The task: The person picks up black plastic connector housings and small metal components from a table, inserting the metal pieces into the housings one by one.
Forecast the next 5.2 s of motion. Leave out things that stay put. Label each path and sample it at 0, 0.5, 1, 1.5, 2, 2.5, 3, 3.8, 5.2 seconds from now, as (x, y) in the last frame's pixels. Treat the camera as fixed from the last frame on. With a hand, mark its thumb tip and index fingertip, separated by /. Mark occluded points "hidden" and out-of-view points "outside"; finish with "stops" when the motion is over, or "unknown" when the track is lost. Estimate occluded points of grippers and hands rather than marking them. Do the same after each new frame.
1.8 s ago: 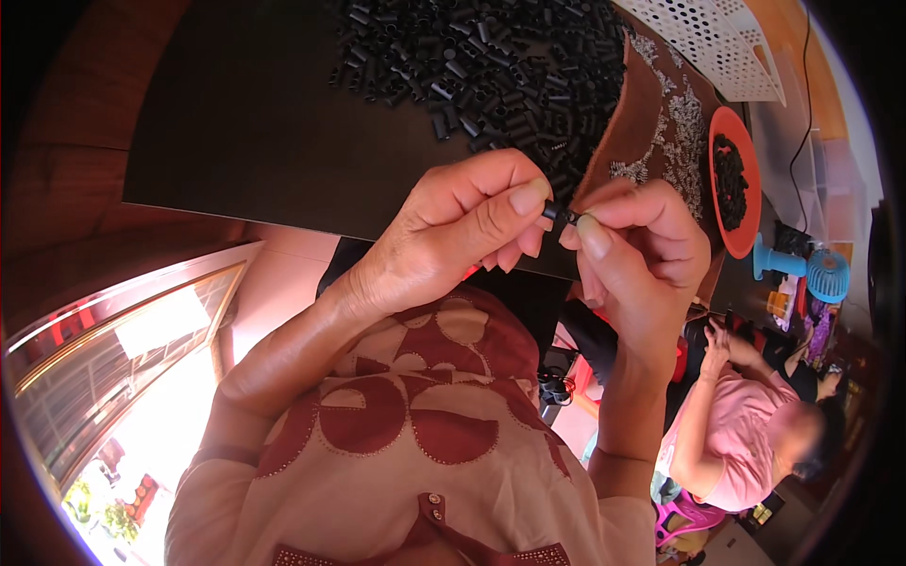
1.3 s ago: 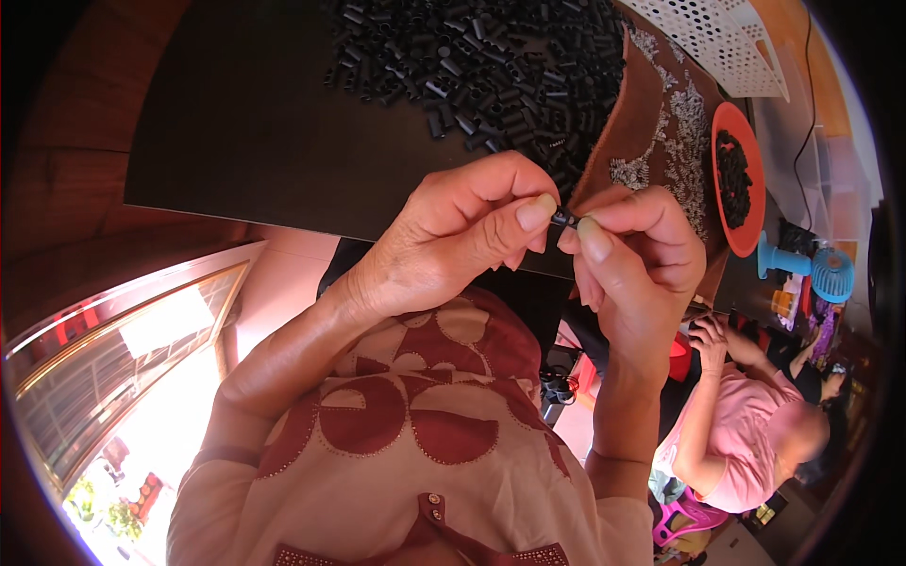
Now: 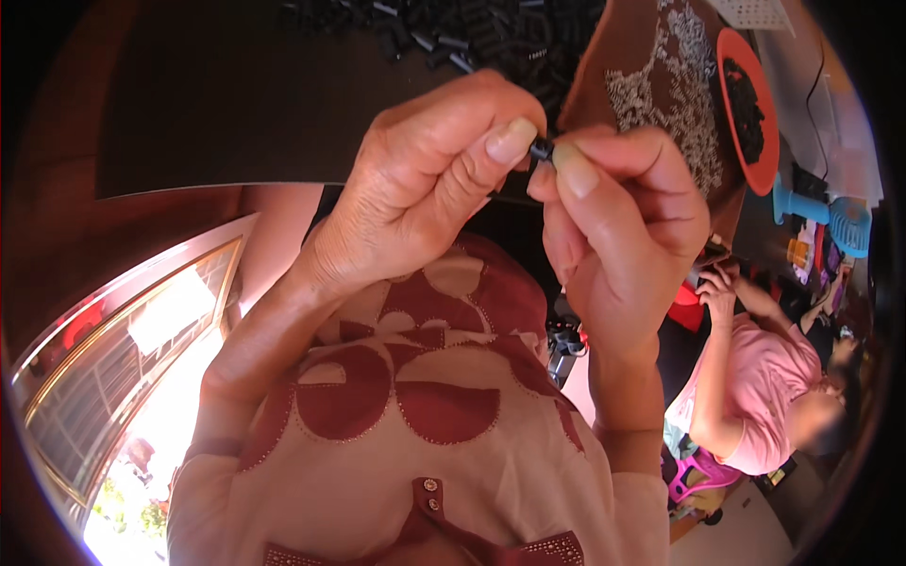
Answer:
black plastic housing: (538, 147) (544, 152) (530, 127) (533, 126) (518, 136) (529, 154) (540, 156) hidden hidden
black plastic plunger insert: (551, 153) (564, 169) (542, 151) (546, 151) (513, 154) hidden hidden hidden hidden
left hand: (515, 135)/(537, 134) (529, 125)/(540, 151) (505, 80)/(525, 119) (502, 76)/(524, 120) (512, 82)/(520, 125) (517, 100)/(501, 159) (531, 101)/(521, 151) (528, 107)/(521, 166) (549, 143)/(527, 166)
right hand: (581, 159)/(581, 150) (553, 180)/(576, 154) (525, 161)/(558, 132) (530, 165)/(577, 116) (497, 147)/(514, 54) (502, 158)/(523, 111) (509, 158)/(539, 128) (734, 80)/(733, 55) outside

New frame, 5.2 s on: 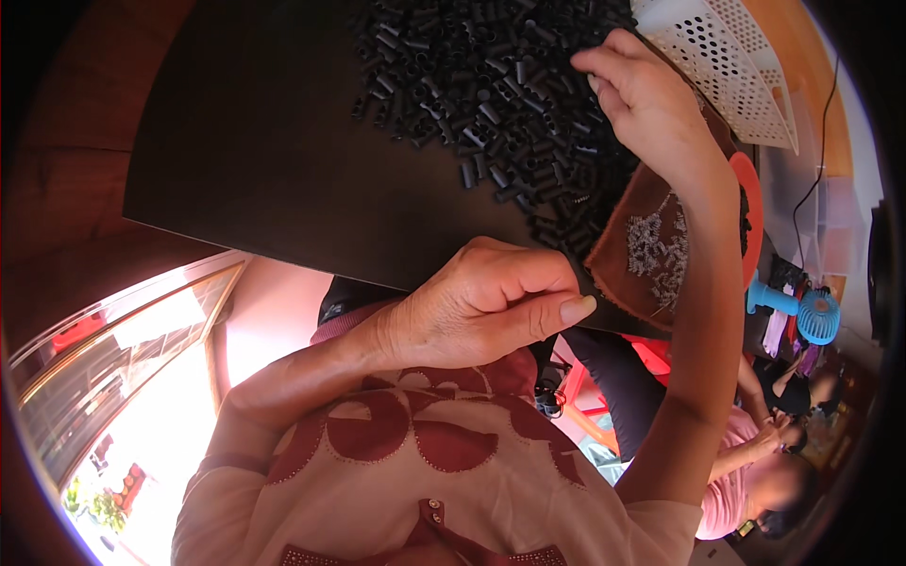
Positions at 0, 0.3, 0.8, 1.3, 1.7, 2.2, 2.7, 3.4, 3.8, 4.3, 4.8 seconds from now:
left hand: (579, 309)/(558, 315) (580, 312)/(561, 316) (579, 308)/(558, 315) (579, 310)/(560, 313) (572, 279)/(563, 301) (570, 341)/(546, 342) (576, 326)/(563, 324) (575, 280)/(561, 291) (577, 294)/(566, 298) (564, 289)/(553, 307) (564, 299)/(549, 315)
right hand: (608, 77)/(592, 59) (619, 77)/(599, 58) (630, 78)/(613, 56) (610, 80)/(609, 72) (624, 150)/(624, 126) (593, 194)/(594, 175) (574, 194)/(565, 170) (586, 291)/(590, 272) (582, 315)/(593, 299) (697, 240)/(695, 221) (695, 229)/(696, 218)

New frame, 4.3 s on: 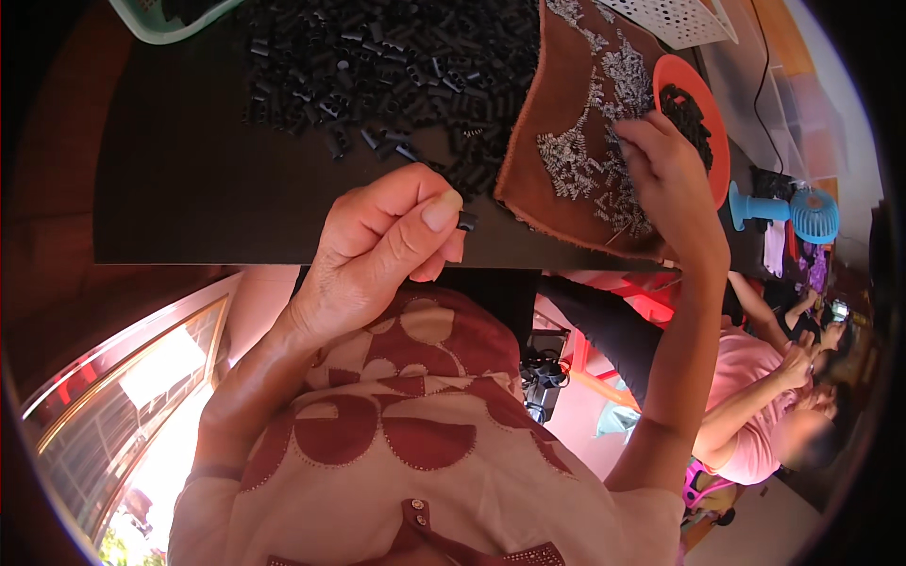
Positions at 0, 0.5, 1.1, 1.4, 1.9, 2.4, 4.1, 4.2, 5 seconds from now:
black plastic housing: (464, 221) (466, 228) (459, 212) (460, 194) (451, 186) (459, 191) (431, 185) (430, 186) (460, 172)
black plastic plunger insert: hidden hidden hidden hidden hidden hidden (449, 167) (445, 168) (506, 161)
left hand: (445, 196)/(453, 227) (450, 207)/(452, 236) (431, 182)/(448, 216) (428, 164)/(450, 208) (420, 155)/(445, 205) (430, 161)/(454, 209) (394, 152)/(435, 193) (393, 154)/(434, 194) (423, 131)/(458, 171)
right hand: (636, 141)/(627, 122) (630, 131)/(627, 119) (621, 139)/(624, 133) (499, 193)/(500, 177) (475, 197)/(474, 169) (456, 204)/(458, 161) (470, 180)/(454, 154) (468, 181)/(454, 156) (514, 171)/(509, 149)

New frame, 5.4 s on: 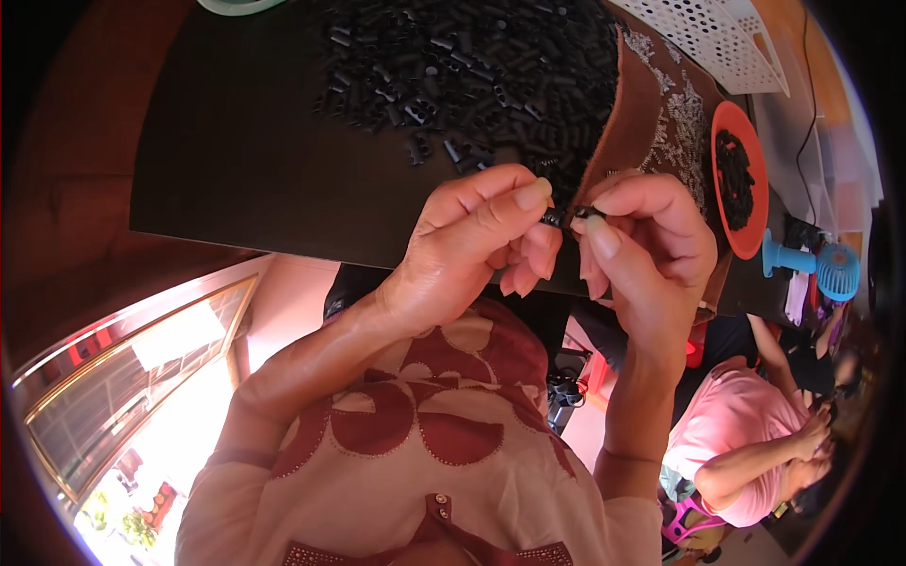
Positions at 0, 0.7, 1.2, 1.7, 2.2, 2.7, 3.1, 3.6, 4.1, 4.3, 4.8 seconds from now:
black plastic housing: (551, 216) (563, 236) (566, 245) (566, 254) (569, 260) (567, 270) (562, 276) (569, 284) (574, 283) (583, 286) hidden
black plastic plunger insert: (586, 212) (580, 242) (576, 250) (581, 261) (579, 275) (572, 287) (559, 292) hidden hidden hidden hidden
left hand: (522, 175)/(538, 222) (541, 194)/(557, 237) (552, 205)/(563, 245) (552, 212)/(550, 260) (558, 221)/(552, 269) (570, 227)/(556, 275) (572, 224)/(543, 276) (583, 234)/(545, 286) (566, 211)/(537, 280) (563, 214)/(541, 278) (576, 237)/(537, 293)
right hand: (593, 228)/(604, 198) (588, 259)/(603, 239) (576, 259)/(591, 247) (574, 268)/(591, 248) (562, 277)/(591, 267) (565, 288)/(591, 261) (549, 289)/(564, 225) (557, 284)/(572, 243) (552, 291)/(580, 274) (554, 292)/(587, 275) (735, 189)/(744, 184)

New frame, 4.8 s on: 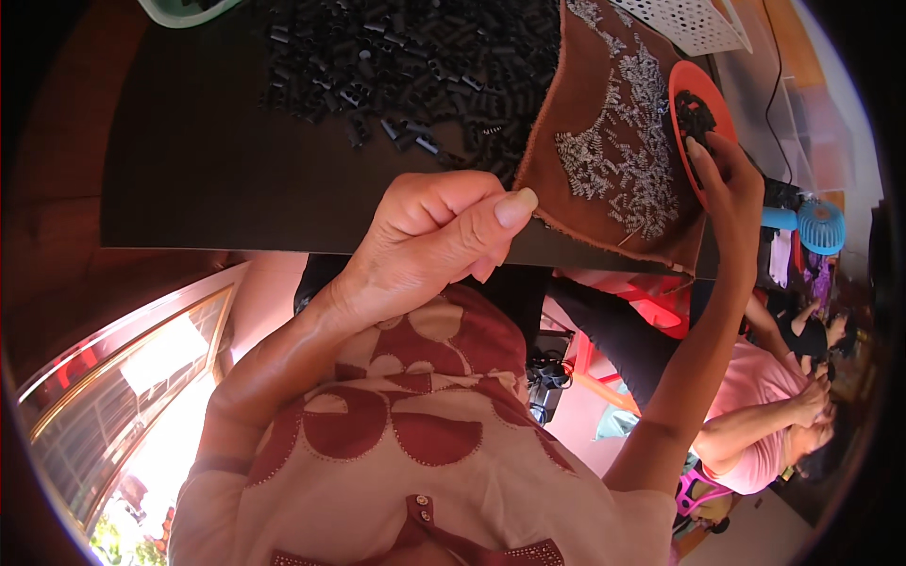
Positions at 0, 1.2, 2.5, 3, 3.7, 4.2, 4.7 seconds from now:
black plastic housing: hidden hidden hidden hidden (438, 109) (461, 181) (427, 157)
left hand: (517, 188)/(487, 254) (511, 445)/(493, 448) (521, 282)/(477, 273) (513, 267)/(467, 261) (495, 233)/(468, 232) (422, 158)/(465, 209) (387, 116)/(416, 179)
right hand: (698, 142)/(708, 138) (270, 453)/(247, 419) (465, 84)/(458, 60) (456, 109)/(444, 80) (457, 115)/(444, 90) (454, 195)/(450, 151) (440, 539)/(434, 549)

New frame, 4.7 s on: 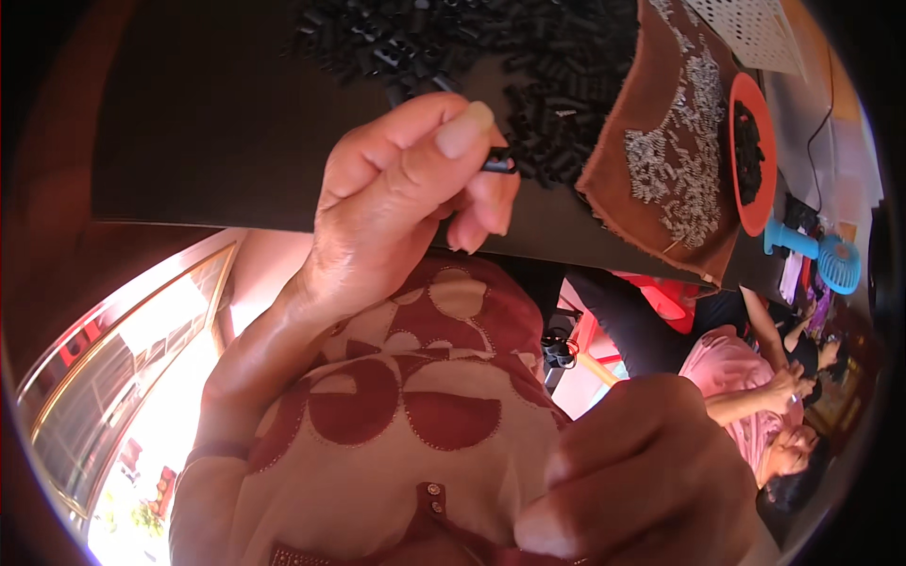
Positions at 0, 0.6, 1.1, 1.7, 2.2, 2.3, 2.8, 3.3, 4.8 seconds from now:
black plastic housing: (497, 161) (504, 225) (510, 220) (496, 227) (501, 198) (497, 194) (488, 163) (498, 163) (520, 215)
small metal spring: hidden hidden hidden (661, 121) (641, 125) (591, 133) (498, 146) (498, 153) hidden
left hand: (450, 101)/(475, 183) (492, 171)/(476, 233) (499, 167)/(493, 232) (481, 179)/(475, 238) (473, 141)/(474, 217) (470, 133)/(473, 212) (445, 108)/(485, 175) (450, 118)/(504, 175) (493, 167)/(494, 229)
right hand: outside (728, 165)/(725, 147) (709, 141)/(707, 128) (679, 128)/(679, 120) (660, 146)/(651, 106) (621, 153)/(605, 111) (509, 166)/(521, 148) (498, 169)/(507, 142) (470, 36)/(464, 28)

